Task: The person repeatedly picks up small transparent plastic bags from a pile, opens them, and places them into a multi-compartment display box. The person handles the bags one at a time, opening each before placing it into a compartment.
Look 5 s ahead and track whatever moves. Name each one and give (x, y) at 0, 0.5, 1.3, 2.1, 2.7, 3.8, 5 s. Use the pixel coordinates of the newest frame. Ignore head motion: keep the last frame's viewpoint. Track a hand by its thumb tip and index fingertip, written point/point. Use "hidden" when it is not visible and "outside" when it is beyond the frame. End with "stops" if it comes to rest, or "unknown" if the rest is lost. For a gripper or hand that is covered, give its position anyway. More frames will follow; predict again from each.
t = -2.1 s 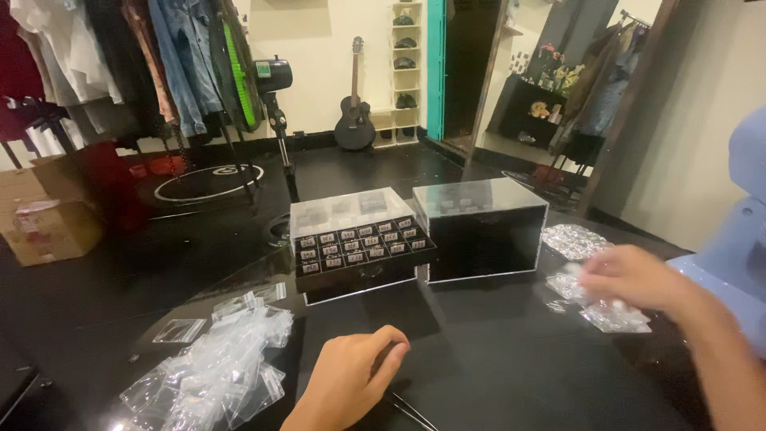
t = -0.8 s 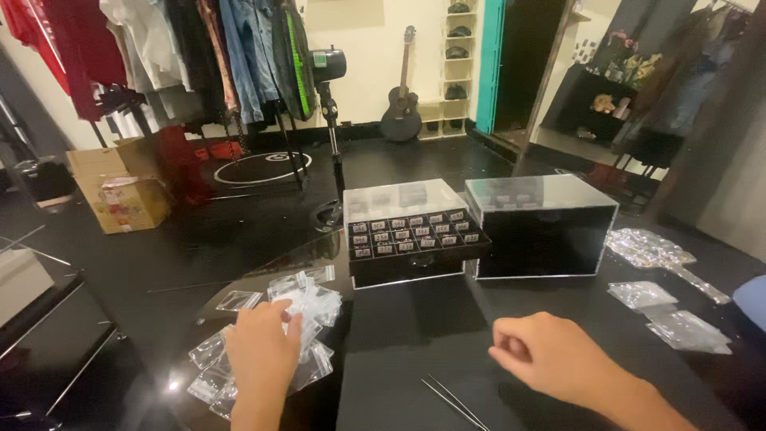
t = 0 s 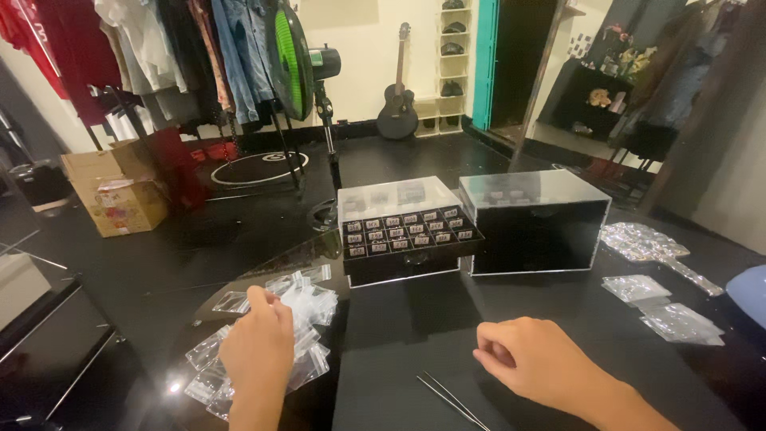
small clear zip bag: hidden (281, 313) (428, 348) (443, 324) (461, 326) (451, 359) (442, 334)
left hand: (272, 308)/(267, 310) (285, 307)/(281, 308) (276, 305)/(286, 301) (325, 313)/(331, 305) (451, 331)/(452, 331) (459, 330)/(461, 345) (458, 342)/(445, 322)
right hand: (482, 355)/(498, 367) (478, 358)/(498, 369) (454, 343)/(459, 352) (472, 324)/(475, 336) (471, 329)/(469, 329) (460, 339)/(465, 349) (438, 238)/(440, 245)

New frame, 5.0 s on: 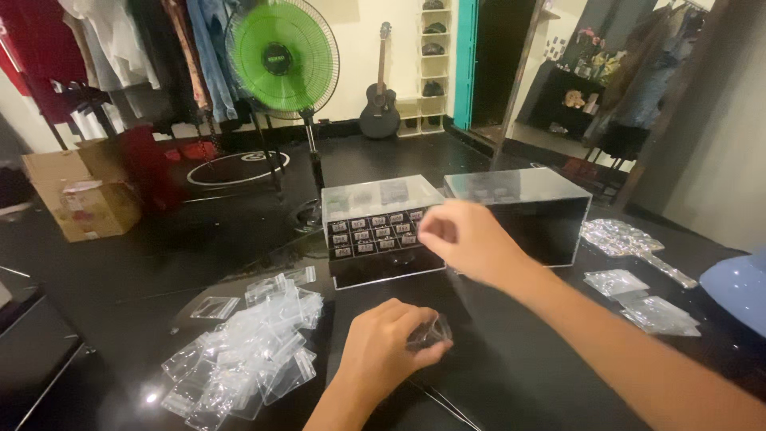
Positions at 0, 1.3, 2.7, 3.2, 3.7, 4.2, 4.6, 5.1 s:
small clear zip bag: (429, 334) (421, 323) (442, 351) stops
left hand: (444, 342)/(431, 321) (438, 331)/(420, 318) (431, 330)/(428, 334) (426, 332)/(422, 341) (423, 331)/(427, 345) (428, 326)/(428, 342) (420, 327)/(429, 341) (419, 326)/(421, 340)
right hand: (423, 236)/(425, 244) (437, 278)/(441, 284) (441, 328)/(441, 336) (440, 326)/(444, 334) (442, 324)/(447, 337) (441, 326)/(443, 335) (439, 326)/(438, 337) (447, 327)/(451, 338)

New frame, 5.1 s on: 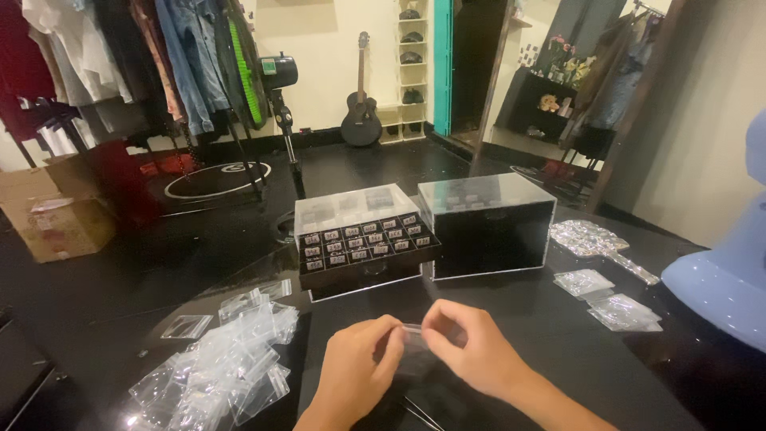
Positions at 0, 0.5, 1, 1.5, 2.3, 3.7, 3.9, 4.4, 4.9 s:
small clear zip bag: (414, 352) (416, 369) (419, 357) (581, 276) stops
small clear zip bag: hidden hidden hidden hidden hidden (377, 330) (411, 336) (417, 324) (425, 344)
left hand: (398, 333)/(400, 347) (410, 339)/(394, 359) (406, 337)/(384, 362) (406, 342)/(392, 361) (246, 324)/(245, 313) (392, 362)/(363, 297) (431, 360)/(396, 286) (407, 323)/(401, 326) (412, 338)/(428, 335)
right hand: (425, 332)/(429, 343) (413, 346)/(427, 355) (423, 333)/(427, 343) (586, 257)/(589, 261) (475, 346)/(486, 355) (404, 363)/(394, 346) (420, 337)/(414, 344) (427, 328)/(420, 331) (426, 335)/(424, 321)

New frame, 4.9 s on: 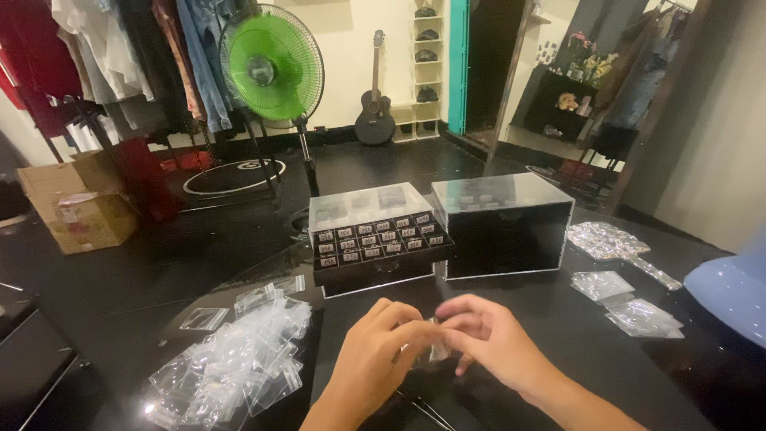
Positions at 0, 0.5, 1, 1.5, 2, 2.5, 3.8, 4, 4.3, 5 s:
small clear zip bag: (437, 341) (445, 345) (434, 344) (424, 337) (415, 328) (410, 324) (404, 319) (408, 323) (414, 331) (431, 362)
left hand: (424, 336)/(440, 333) (396, 355)/(433, 344) (445, 367)/(439, 318) (438, 346)/(431, 326) (436, 340)/(416, 319) (432, 332)/(411, 314) (425, 329)/(406, 311) (430, 334)/(409, 319) (434, 343)/(414, 326) (424, 338)/(414, 357)
right hand: (438, 333)/(437, 319) (436, 338)/(446, 334) (445, 332)/(447, 335) (453, 302)/(452, 300) (396, 235)/(394, 237) (393, 231)/(394, 236) (387, 205)/(390, 216) (419, 284)/(416, 288) (428, 312)/(420, 315) (428, 335)/(433, 344)

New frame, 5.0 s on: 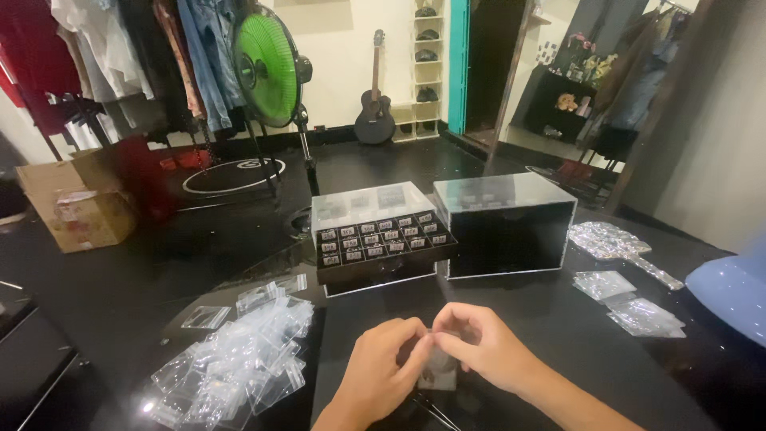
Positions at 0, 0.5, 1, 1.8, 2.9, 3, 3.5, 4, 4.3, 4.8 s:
small clear zip bag: (437, 363) (434, 355) (431, 358) (432, 357) (433, 355) (435, 355) (436, 363) (460, 322) (640, 306) (645, 318)
left hand: (429, 339)/(420, 358) (419, 330)/(412, 352) (423, 333)/(420, 347) (427, 337)/(429, 345) (423, 336)/(422, 353) (425, 335)/(424, 348) (425, 337)/(412, 358) (416, 324)/(426, 318) (413, 328)/(419, 328) (397, 336)/(386, 352)
right hand: (433, 336)/(438, 344) (433, 327)/(435, 338) (433, 331)/(434, 341) (437, 333)/(440, 343) (437, 336)/(437, 345) (435, 333)/(436, 343) (434, 336)/(440, 345) (466, 303)/(465, 312) (643, 295)/(656, 304) (636, 296)/(647, 283)

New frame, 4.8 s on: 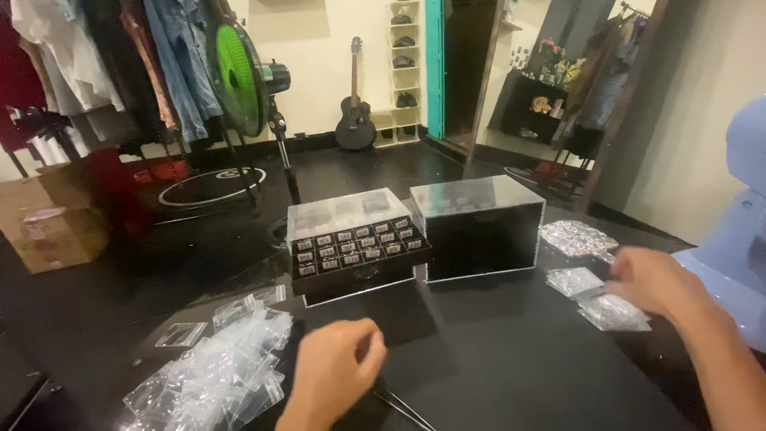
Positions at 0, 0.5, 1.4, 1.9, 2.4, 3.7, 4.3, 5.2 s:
small clear zip bag: hidden hidden (240, 349) (333, 364) (421, 348) (406, 347) (389, 332) (379, 322)
left hand: (377, 340)/(367, 356) (240, 355)/(233, 339) (251, 338)/(251, 344) (300, 363)/(329, 342) (416, 338)/(418, 331) (417, 347)/(416, 328) (406, 337)/(399, 313) (396, 326)/(390, 307)
right hand: (605, 288)/(616, 275) (433, 357)/(444, 366) (434, 365)/(443, 373) (418, 353)/(409, 356) (426, 342)/(425, 353) (431, 338)/(432, 341) (373, 240)/(375, 242) (379, 227)/(381, 234)

